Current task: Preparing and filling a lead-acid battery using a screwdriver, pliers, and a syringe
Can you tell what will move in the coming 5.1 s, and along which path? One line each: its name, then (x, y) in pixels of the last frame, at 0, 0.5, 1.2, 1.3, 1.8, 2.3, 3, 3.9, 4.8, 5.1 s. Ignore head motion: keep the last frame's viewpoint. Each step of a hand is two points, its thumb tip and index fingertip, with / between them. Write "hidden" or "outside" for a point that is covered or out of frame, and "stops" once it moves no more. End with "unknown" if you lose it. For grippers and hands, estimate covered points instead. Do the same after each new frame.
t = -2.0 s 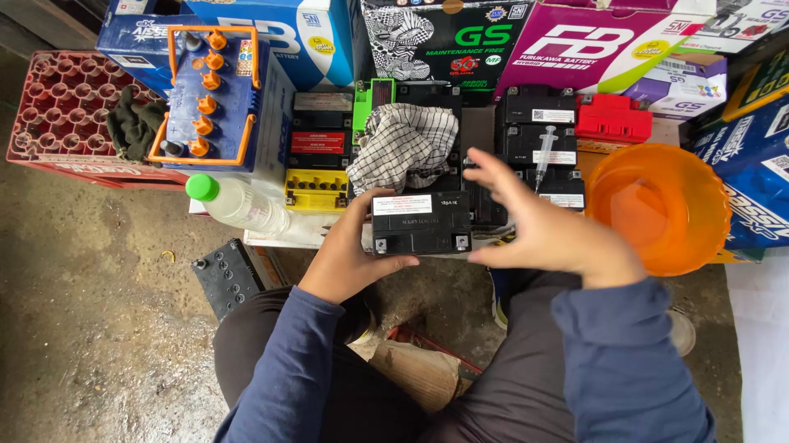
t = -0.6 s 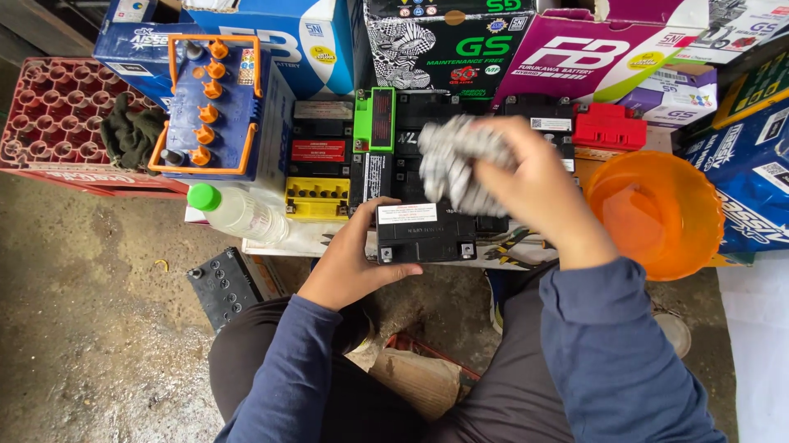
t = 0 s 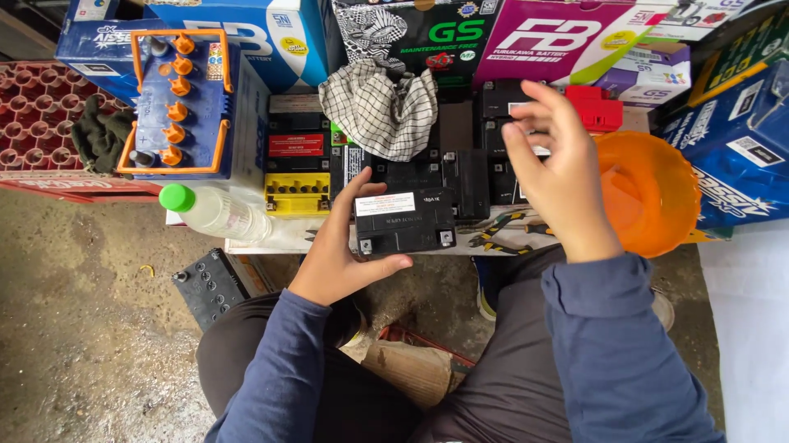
black battery with white label: (404, 221) (416, 235) stops
black and orange screwdriver: hidden hidden hidden hidden (542, 245) (577, 246) (602, 253) (555, 307) (556, 333) (559, 327)
left hand: (408, 266)/(368, 171) (435, 333)/(420, 320) (502, 255)/(507, 236) (498, 255)/(507, 238) (496, 248)/(504, 241) (489, 249)/(500, 241) (505, 254)/(512, 246) (421, 316)/(429, 299) (429, 266)/(432, 236) (431, 265)/(433, 233)
right hand: (508, 134)/(524, 90) (526, 261)/(525, 247) (550, 251)/(537, 223) (554, 248)/(541, 224) (564, 257)/(556, 239) (602, 264)/(599, 241) (619, 274)/(626, 253) (574, 352)/(589, 320) (573, 367)/(615, 361) (579, 364)/(618, 359)

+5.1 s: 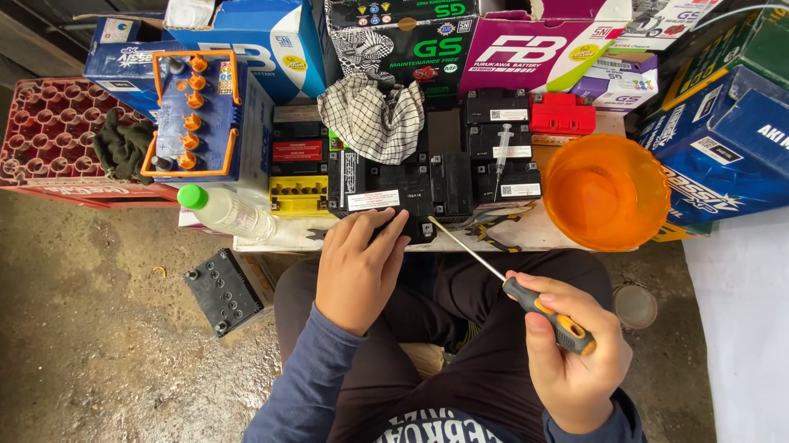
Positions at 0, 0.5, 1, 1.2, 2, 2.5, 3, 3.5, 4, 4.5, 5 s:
black and orange screwdriver: (507, 282) (490, 292) (477, 292) (485, 289) (504, 265) (503, 265) (505, 267) (534, 258) (438, 257) (427, 257) (553, 253)
black battery cover strip: (413, 213) (413, 213) (413, 213) (413, 213) (392, 178) (307, 164) (336, 171) (335, 180) stops
left hand: (403, 239)/(403, 210) (403, 233)/(404, 204) (406, 234)/(406, 201) (406, 232)/(406, 201) (371, 197)/(381, 178) (307, 181)/(305, 164) (341, 189)/(337, 176) (334, 215)/(335, 201) (353, 237)/(342, 218) stops
right hand: (524, 312)/(553, 304) (493, 320)/(513, 292) (485, 316)/(496, 294) (495, 309)/(505, 296) (526, 287)/(529, 272) (532, 282)/(545, 264) (533, 285)/(565, 257) (564, 279)/(601, 248) (460, 271)/(498, 254) (440, 273)/(480, 265) (578, 264)/(624, 258)

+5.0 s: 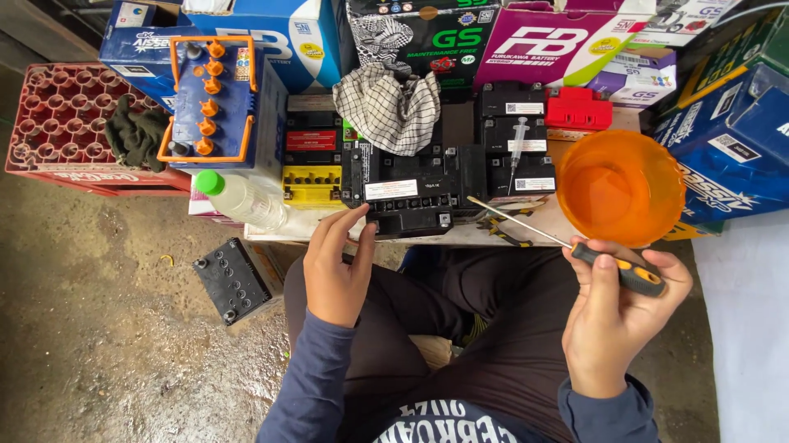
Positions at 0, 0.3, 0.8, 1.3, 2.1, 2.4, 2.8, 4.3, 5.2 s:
black and orange screwdriver: (573, 249) (573, 252) (522, 230) (568, 254) (569, 245) (566, 245) (551, 245) hidden (506, 218)
yellow and grey pliers: (502, 224) (502, 224) (502, 224) (502, 224) (503, 225) (521, 245) (505, 268) (508, 234) (417, 221)
left hand: (373, 229)/(365, 207) (371, 229)/(369, 207) (367, 225)/(370, 201) (459, 281)/(478, 272) (512, 251)/(524, 241) (524, 262)/(539, 248) (508, 285)/(519, 272) (446, 265)/(456, 250) (403, 242)/(361, 196)
right hand: (600, 261)/(648, 255) (599, 269)/(640, 260) (534, 234)/(574, 235) (606, 249)/(621, 253) (612, 246)/(623, 249) (605, 243)/(613, 249) (584, 237)/(601, 247) (502, 277)/(556, 197) (406, 273)/(444, 180)

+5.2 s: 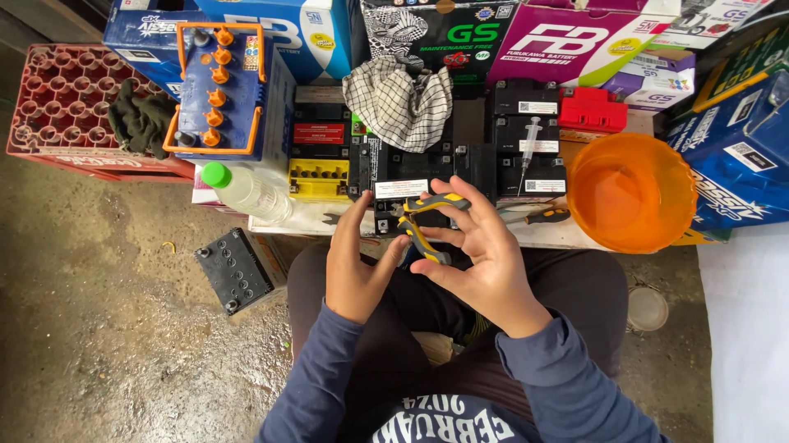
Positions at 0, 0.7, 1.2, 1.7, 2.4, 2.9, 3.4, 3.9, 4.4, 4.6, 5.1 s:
yellow and grey pliers: (423, 219) (400, 201) (402, 213) (398, 221) (401, 220) (422, 208) (418, 214) (436, 207) (447, 209) stops
left hand: (407, 240)/(366, 191) (396, 241)/(372, 201) (399, 240)/(373, 201) (397, 242)/(376, 202) (399, 241)/(375, 202) (383, 220)/(380, 190) (381, 210)/(384, 197) (352, 193)/(350, 186) (380, 182)/(377, 175) stops
right hand: (410, 271)/(453, 178) (400, 242)/(417, 144) (396, 260)/(424, 177) (390, 268)/(418, 186) (393, 258)/(425, 201) (432, 224)/(461, 188) (423, 236)/(459, 192) (440, 238)/(482, 179) (451, 238)/(492, 183) stops

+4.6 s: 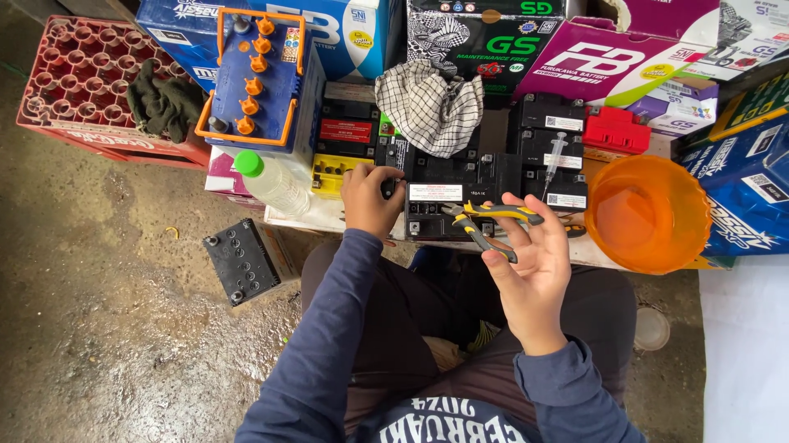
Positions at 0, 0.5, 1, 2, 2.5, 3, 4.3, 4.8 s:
yellow and grey pliers: (483, 220) (483, 220) (483, 220) (468, 220) (474, 207) (474, 214) (448, 233) (458, 234)
left hand: (402, 186)/(399, 176) (402, 186)/(396, 177) (402, 191)/(398, 176) (424, 226)/(423, 202) (426, 232)/(426, 205) (427, 233)/(425, 206) (424, 232)/(423, 205) (426, 226)/(432, 206)
right hand: (485, 250)/(529, 198) (484, 250)/(528, 198) (485, 250)/(530, 197) (452, 263)/(506, 178) (475, 241)/(502, 154) (473, 248)/(506, 182) (439, 279)/(459, 208) (444, 270)/(491, 217)

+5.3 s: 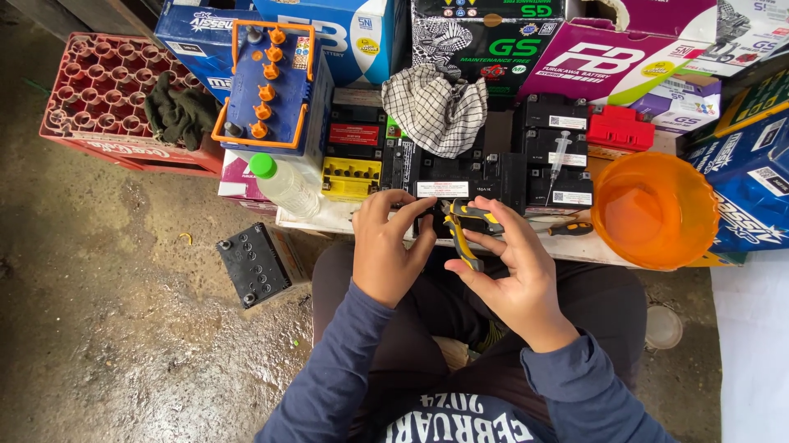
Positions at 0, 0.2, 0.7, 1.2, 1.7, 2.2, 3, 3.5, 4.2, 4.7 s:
yellow and grey pliers: (462, 224) (461, 223) (469, 222) (474, 218) (472, 209) (493, 212) (495, 212) (497, 213) (505, 214) (481, 215)
left hand: (429, 219)/(435, 200) (428, 220)/(436, 203) (428, 215)/(438, 203) (439, 205)/(440, 196) (410, 193)/(412, 183) (405, 195)/(407, 172) (406, 192)/(406, 170) (405, 189)/(406, 165) (379, 188)/(380, 160) (383, 198)/(380, 163)
right hand: (444, 263)/(491, 202) (445, 262)/(491, 208) (450, 257)/(503, 212) (460, 256)/(518, 206) (463, 247)/(517, 188) (487, 246)/(542, 193) (489, 247)/(545, 194) (491, 248)/(546, 195) (498, 250)/(556, 195) (471, 255)/(521, 177)

